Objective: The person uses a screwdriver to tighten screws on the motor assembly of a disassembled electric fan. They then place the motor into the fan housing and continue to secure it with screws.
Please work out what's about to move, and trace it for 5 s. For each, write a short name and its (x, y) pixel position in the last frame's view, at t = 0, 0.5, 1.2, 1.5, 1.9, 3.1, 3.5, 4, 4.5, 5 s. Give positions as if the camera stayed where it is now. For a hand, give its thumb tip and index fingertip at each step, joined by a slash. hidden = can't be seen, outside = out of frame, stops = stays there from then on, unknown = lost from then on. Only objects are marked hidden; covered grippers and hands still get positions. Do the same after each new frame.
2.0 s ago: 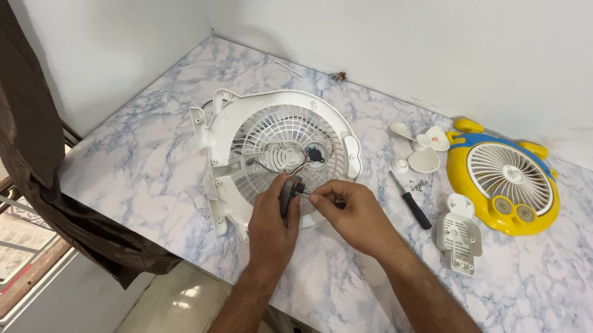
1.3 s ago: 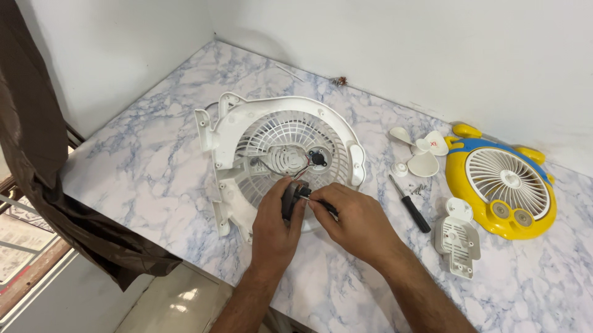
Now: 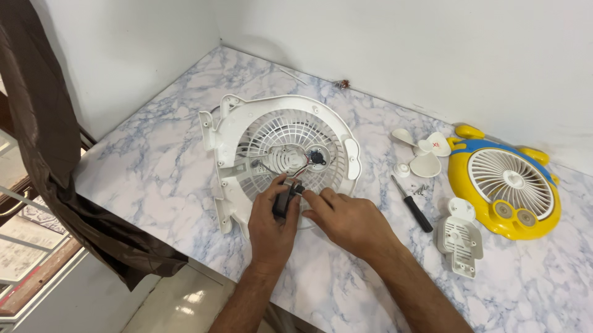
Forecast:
small black-handled screwdriver: (308, 197) (316, 202) (310, 202) (311, 203) (306, 199) (323, 199) (319, 198) (323, 193) stops
left hand: (297, 199)/(286, 186) (297, 203)/(280, 202) (295, 200)/(281, 205) (295, 201)/(282, 206) (293, 202)/(279, 204) (287, 198)/(275, 175) (275, 194)/(278, 176) (293, 201)/(273, 174) (296, 203)/(283, 177) (298, 203)/(287, 180)
right hand: (311, 216)/(312, 194) (310, 204)/(306, 206) (312, 212)/(315, 205) (308, 201)/(307, 210) (324, 214)/(314, 196) (308, 199)/(313, 195) (301, 203)/(307, 197) (301, 199)/(313, 199) (307, 198)/(317, 198) (309, 198)/(316, 197)

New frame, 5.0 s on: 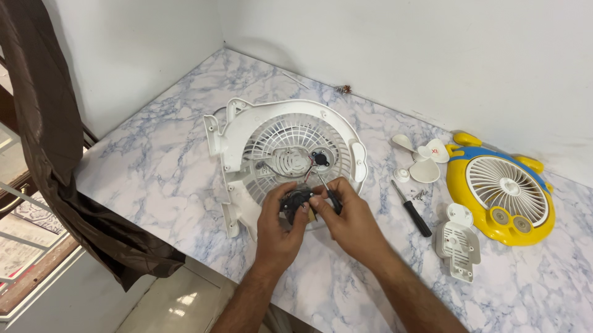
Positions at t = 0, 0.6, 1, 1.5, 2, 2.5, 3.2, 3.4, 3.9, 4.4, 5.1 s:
small black and metal fan motor: (297, 204) (293, 200) (294, 202) (295, 202) (293, 203) (291, 201) (290, 200) stops
left hand: (304, 206)/(294, 183) (300, 206)/(290, 180) (302, 208)/(292, 185) (304, 208)/(295, 183) (305, 208)/(296, 183) (304, 207)/(292, 186) (304, 208)/(288, 183) (303, 207)/(287, 183) (303, 207)/(287, 183) (301, 207)/(286, 189) (297, 205)/(272, 172)
right hand: (315, 201)/(321, 200) (339, 212)/(333, 199) (336, 212)/(331, 198) (338, 211)/(332, 196) (340, 214)/(326, 191) (329, 208)/(328, 193) (325, 197)/(337, 185) (324, 202)/(329, 189) (318, 201)/(329, 186) (329, 206)/(335, 194) (332, 209)/(329, 187)

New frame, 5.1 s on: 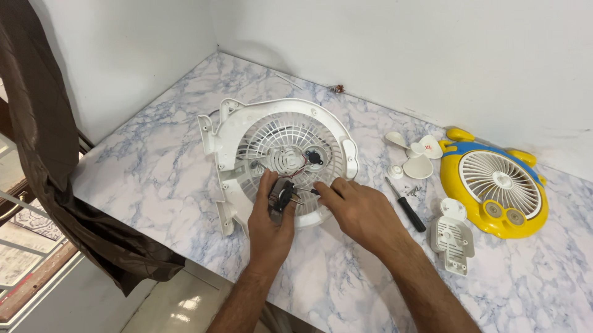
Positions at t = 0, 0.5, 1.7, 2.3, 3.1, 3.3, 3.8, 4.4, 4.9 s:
small black and metal fan motor: (282, 195) (287, 198) (290, 202) stops
small black-handled screwdriver: (316, 191) (318, 193) (330, 203) (312, 196) (310, 195) (310, 196) (330, 206) (322, 202) (315, 196)
left hand: (291, 202)/(266, 170) (296, 205)/(280, 176) (298, 207)/(286, 177) (298, 207)/(286, 177) (298, 207)/(285, 178) (299, 207)/(288, 179) (301, 210)/(289, 179) (300, 210)/(290, 183) (300, 208)/(293, 182)
right hand: (325, 205)/(321, 183) (338, 204)/(324, 185) (316, 201)/(309, 194) (331, 214)/(318, 195) (327, 214)/(314, 193) (331, 214)/(316, 192) (318, 205)/(313, 195) (325, 210)/(321, 197) (335, 210)/(320, 191)

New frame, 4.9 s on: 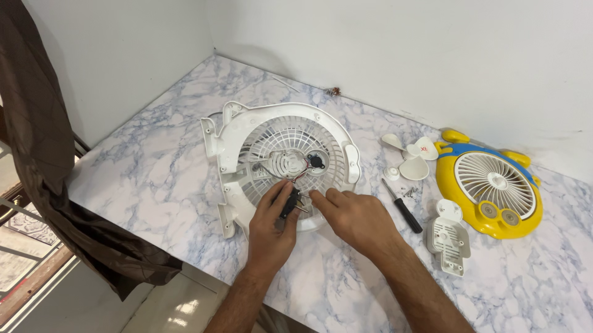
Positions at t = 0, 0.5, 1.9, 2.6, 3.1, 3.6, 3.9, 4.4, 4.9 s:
small black and metal fan motor: (290, 204) (290, 204) (287, 202) (292, 201) (296, 200) (298, 196) (295, 194) (286, 193) (291, 199)
small black-handled screwdriver: (312, 198) (320, 203) (328, 206) (317, 203) (331, 200) (349, 188) (341, 191) (327, 196) (319, 204)
left hand: (298, 209)/(291, 183) (296, 212)/(292, 185) (297, 212)/(278, 181) (301, 211)/(272, 182) (305, 214)/(281, 179) (309, 216)/(285, 179) (303, 210)/(268, 178) (296, 205)/(272, 179) (300, 207)/(280, 180)
right hand: (333, 211)/(318, 193) (315, 207)/(315, 196) (316, 206)/(317, 211) (309, 208)/(320, 208) (321, 200)/(319, 202) (324, 193)/(342, 196) (320, 193)/(335, 199) (314, 202)/(321, 184) (318, 206)/(322, 199)

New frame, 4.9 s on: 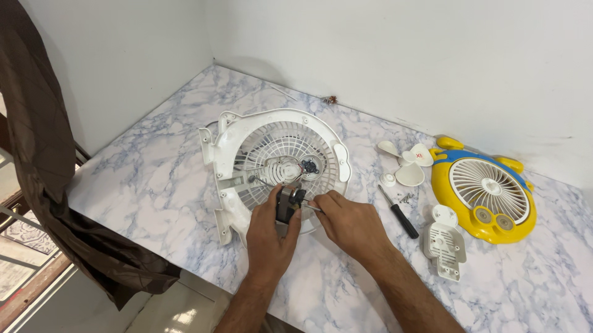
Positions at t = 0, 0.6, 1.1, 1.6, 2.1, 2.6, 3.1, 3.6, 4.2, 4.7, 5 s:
right hand: (316, 211)/(320, 204) (313, 216)/(316, 207) (320, 218)/(318, 205) (318, 225)/(312, 210) (319, 223)/(315, 201) (322, 224)/(316, 207) (321, 224)/(317, 208) (330, 227)/(317, 205) stops

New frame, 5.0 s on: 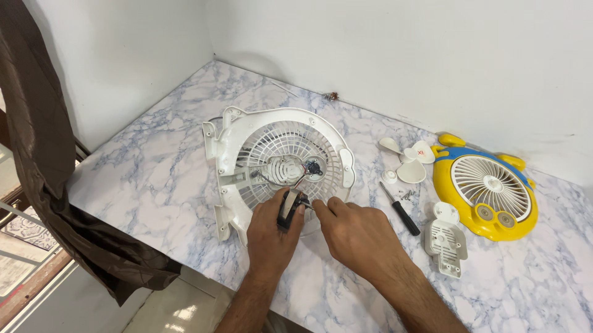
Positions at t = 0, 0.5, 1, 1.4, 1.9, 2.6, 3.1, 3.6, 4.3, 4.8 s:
small black-handled screwdriver: (312, 208) (312, 208) (310, 207) (309, 207) (309, 208) (308, 208) (327, 214) (307, 207) (327, 213) (308, 206)
right hand: (330, 221)/(322, 204) (329, 221)/(321, 203) (334, 223)/(317, 199) (330, 221)/(316, 199) (328, 221)/(316, 199) (332, 224)/(317, 200) (313, 211)/(308, 207) (324, 224)/(316, 205) (314, 208)/(311, 209) (331, 219)/(317, 202)

